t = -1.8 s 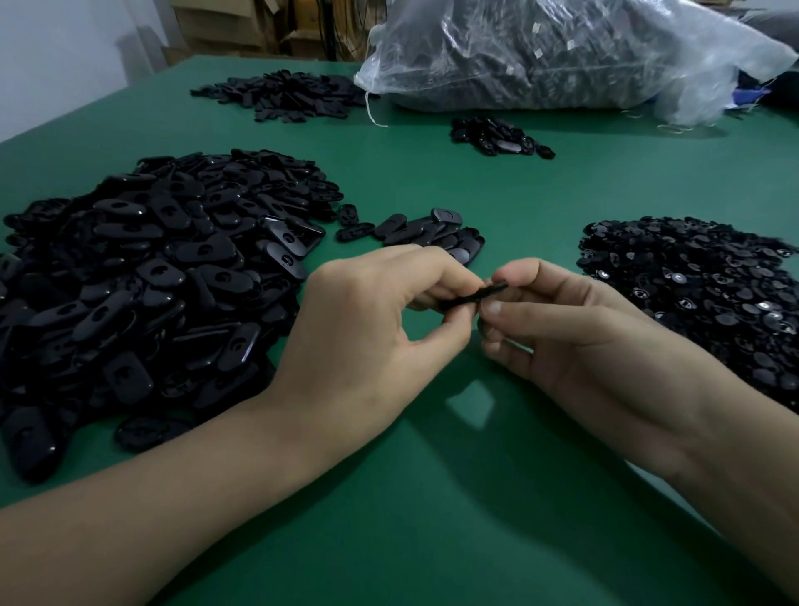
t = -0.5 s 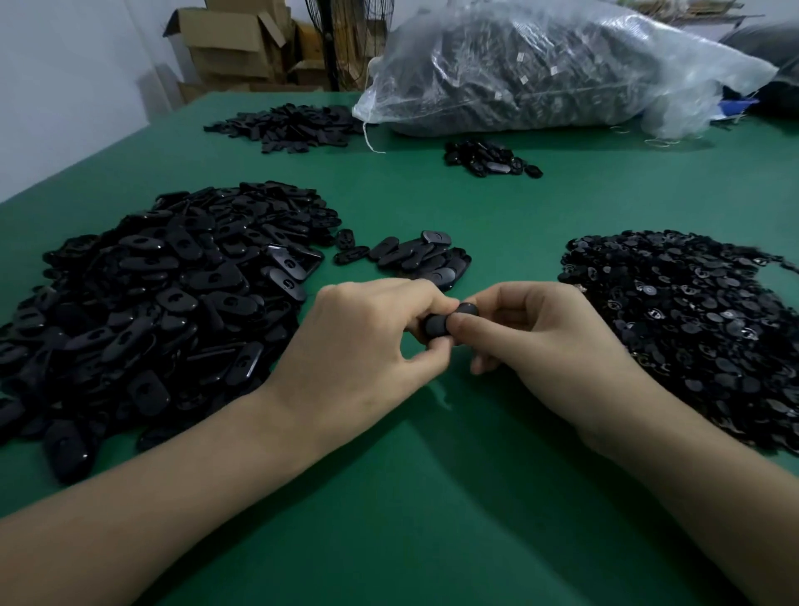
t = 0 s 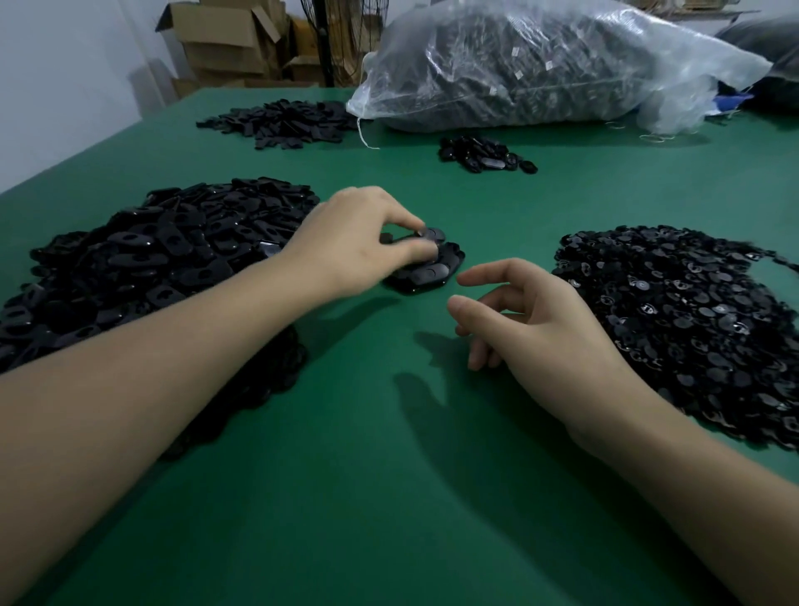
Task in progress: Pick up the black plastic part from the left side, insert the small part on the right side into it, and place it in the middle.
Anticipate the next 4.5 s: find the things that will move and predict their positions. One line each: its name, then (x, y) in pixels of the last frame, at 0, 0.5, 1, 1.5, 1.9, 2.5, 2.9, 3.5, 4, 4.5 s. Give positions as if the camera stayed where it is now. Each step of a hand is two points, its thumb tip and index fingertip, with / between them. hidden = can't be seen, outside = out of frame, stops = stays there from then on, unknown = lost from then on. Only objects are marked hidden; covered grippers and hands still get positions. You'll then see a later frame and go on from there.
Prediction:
black oval plastic part: (342, 242) (347, 246) (367, 246) (361, 268) (354, 264) (370, 210) (454, 301) (459, 300) stops
left hand: (434, 239)/(423, 221) (350, 247)/(349, 236) (358, 238)/(367, 241) (348, 273)/(363, 252) (353, 270)/(358, 261) (364, 220)/(371, 231) (457, 335)/(462, 308) (440, 312)/(464, 309) (439, 312)/(455, 311) (438, 312)/(452, 310)
right hand: (453, 295)/(454, 278) (447, 305)/(452, 293) (448, 305)/(451, 294) (445, 308)/(449, 298) (445, 310)/(447, 303) (453, 300)/(451, 296) (474, 282)/(468, 303) (481, 276)/(477, 301) (537, 294)/(549, 284) (544, 295)/(549, 294)

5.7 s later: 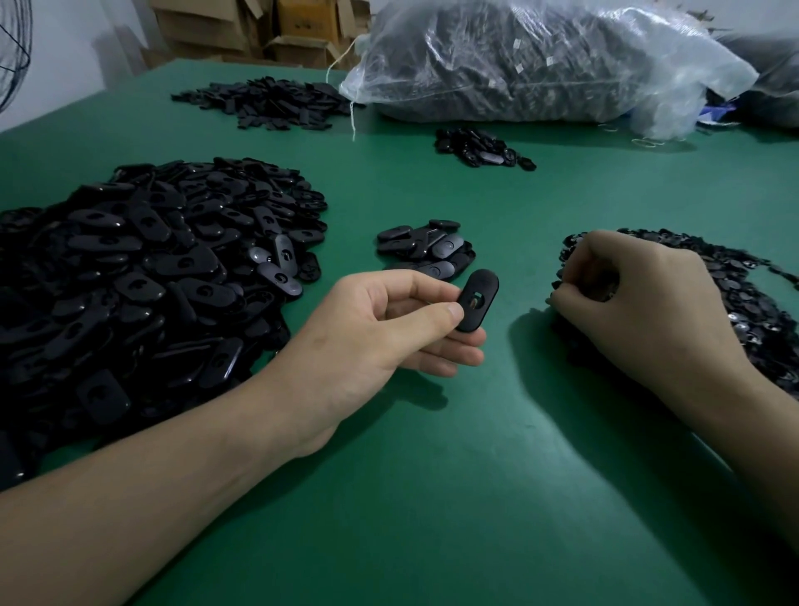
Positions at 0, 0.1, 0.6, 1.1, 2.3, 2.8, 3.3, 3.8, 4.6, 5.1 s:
black oval plastic part: (476, 300) (476, 300) (475, 300) (460, 284) (446, 281) (458, 289) (463, 291) (466, 295) (468, 297) (462, 290)
small black round insert: hidden hidden (556, 270) (512, 274) (488, 290) (482, 294) (481, 296) (472, 302) (473, 300) (465, 296)
left hand: (449, 314)/(465, 315) (449, 314)/(465, 315) (448, 313)/(463, 316) (449, 313)/(454, 302) (446, 306)/(453, 304) (443, 317)/(463, 299) (451, 316)/(456, 303) (458, 323)/(466, 314) (460, 322)/(470, 317) (446, 307)/(459, 307)
right hand: (559, 293)/(568, 287) (558, 292)/(569, 289) (556, 278)/(572, 281) (515, 285)/(537, 268) (502, 299)/(490, 281) (498, 306)/(486, 289) (486, 303)/(489, 293) (477, 310)/(479, 304) (476, 305)/(479, 304) (475, 306)/(468, 298)

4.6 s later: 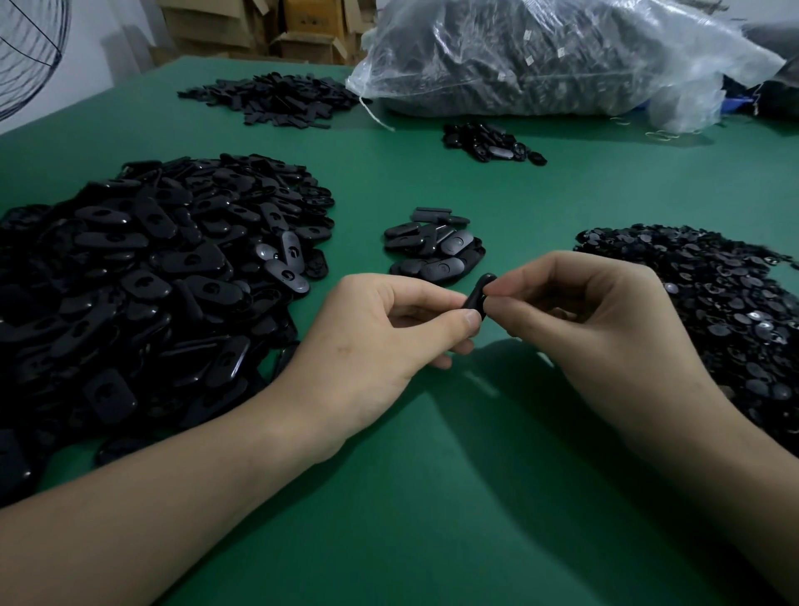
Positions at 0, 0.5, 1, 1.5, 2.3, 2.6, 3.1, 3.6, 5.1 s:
left hand: (471, 320)/(482, 315) (457, 305)/(470, 305) (459, 305)/(463, 310) (447, 295)/(468, 308) (451, 297)/(468, 317) (461, 311)/(471, 318) (469, 311)/(470, 304) (467, 315)/(482, 300) (467, 301)/(473, 304)
right hand: (488, 303)/(492, 301) (487, 304)/(480, 295) (490, 307)/(490, 306) (490, 306)/(490, 295) (488, 311)/(488, 302) (485, 315)/(484, 310) (482, 316)/(479, 303) (487, 318)/(478, 300) (490, 339)/(510, 313)

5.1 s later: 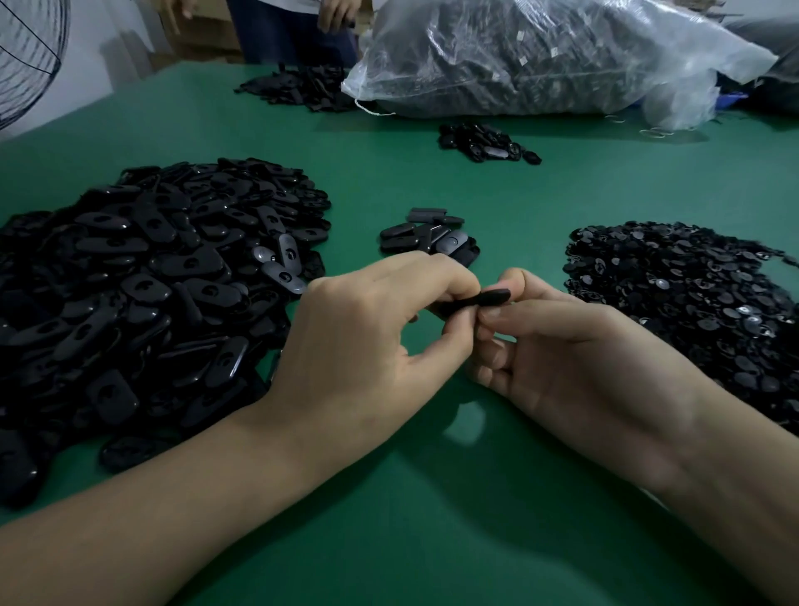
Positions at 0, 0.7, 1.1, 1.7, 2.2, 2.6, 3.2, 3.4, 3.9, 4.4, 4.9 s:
black oval plastic part: (474, 301) (449, 253) (427, 230) hidden hidden hidden hidden hidden hidden hidden hidden
black oval plastic part: hidden hidden hidden hidden hidden (321, 225) (347, 217) (434, 281) (460, 315) (429, 308) (446, 302)
small black round insert: hidden hidden hidden hidden hidden hidden hidden hidden (545, 308) (518, 288) hidden
left hand: (458, 300)/(465, 302) (458, 269)/(451, 237) (448, 228)/(439, 214) (299, 263)/(288, 239) (299, 228)/(293, 240) (306, 215)/(297, 227) (334, 224)/(323, 231) (418, 286)/(413, 294) (443, 327)/(445, 309) (428, 302)/(440, 286) (446, 303)/(463, 287)
right hand: (480, 336)/(500, 311) (491, 275)/(489, 283) (500, 271)/(498, 277) (488, 289)/(491, 291) (487, 292)/(486, 295) (559, 282)/(565, 265) (561, 288)/(560, 286) (555, 286)/(550, 273) (554, 295)/(556, 298) (537, 303)/(544, 303) (479, 316)/(481, 310)

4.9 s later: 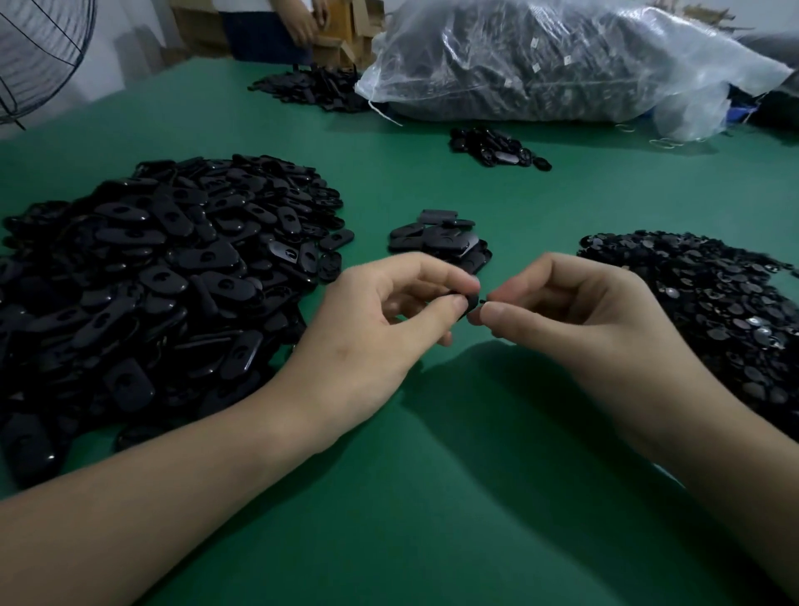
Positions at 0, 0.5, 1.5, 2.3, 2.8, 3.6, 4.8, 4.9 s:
black oval plastic part: (459, 304) (450, 308) (456, 305) (476, 298) (485, 296) (483, 291) (466, 297) (459, 291)
small black round insert: (482, 304) (483, 308) (485, 303) (502, 289) (496, 290) (494, 289) (475, 296) hidden
left hand: (460, 304)/(477, 289) (470, 313)/(482, 308) (477, 310)/(479, 315) (463, 322)/(468, 274) (487, 334)/(474, 297) (481, 323)/(473, 271) (463, 301)/(465, 278) (455, 294)/(456, 274)
right hand: (494, 318)/(495, 312) (482, 321)/(499, 320) (487, 310)/(486, 323) (511, 291)/(496, 300) (508, 295)/(492, 298) (506, 294)/(497, 297) (491, 304)/(489, 311) (487, 305)/(475, 302)

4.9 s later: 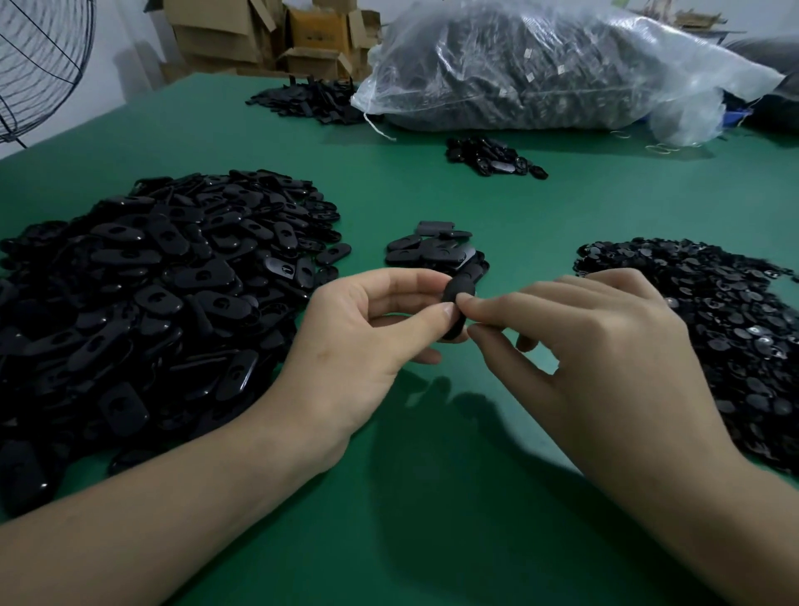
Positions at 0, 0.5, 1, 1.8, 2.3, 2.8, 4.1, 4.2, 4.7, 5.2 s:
black oval plastic part: (456, 306) (476, 311) (473, 316) (477, 313) (471, 307) (470, 309) hidden hidden hidden hidden
black oval plastic part: hidden hidden hidden hidden hidden hidden (320, 268) (322, 269) (380, 278) (454, 305)
small black round insert: hidden hidden hidden hidden hidden hidden (529, 305) (529, 305) (524, 308) (509, 310)
left hand: (451, 310)/(452, 289) (472, 334)/(481, 304) (467, 332)/(481, 304) (462, 313)/(476, 299) (468, 321)/(473, 305) (472, 338)/(482, 294) (346, 279)/(338, 246) (347, 281)/(337, 248) (388, 289)/(398, 272) (422, 315)/(457, 307)
right hand: (484, 321)/(472, 317) (475, 332)/(481, 325) (476, 344)/(475, 325) (482, 342)/(472, 317) (480, 321)/(483, 333) (488, 313)/(479, 332) (565, 284)/(552, 277) (545, 302)/(544, 288) (522, 308)/(524, 300) (507, 314)/(518, 315)

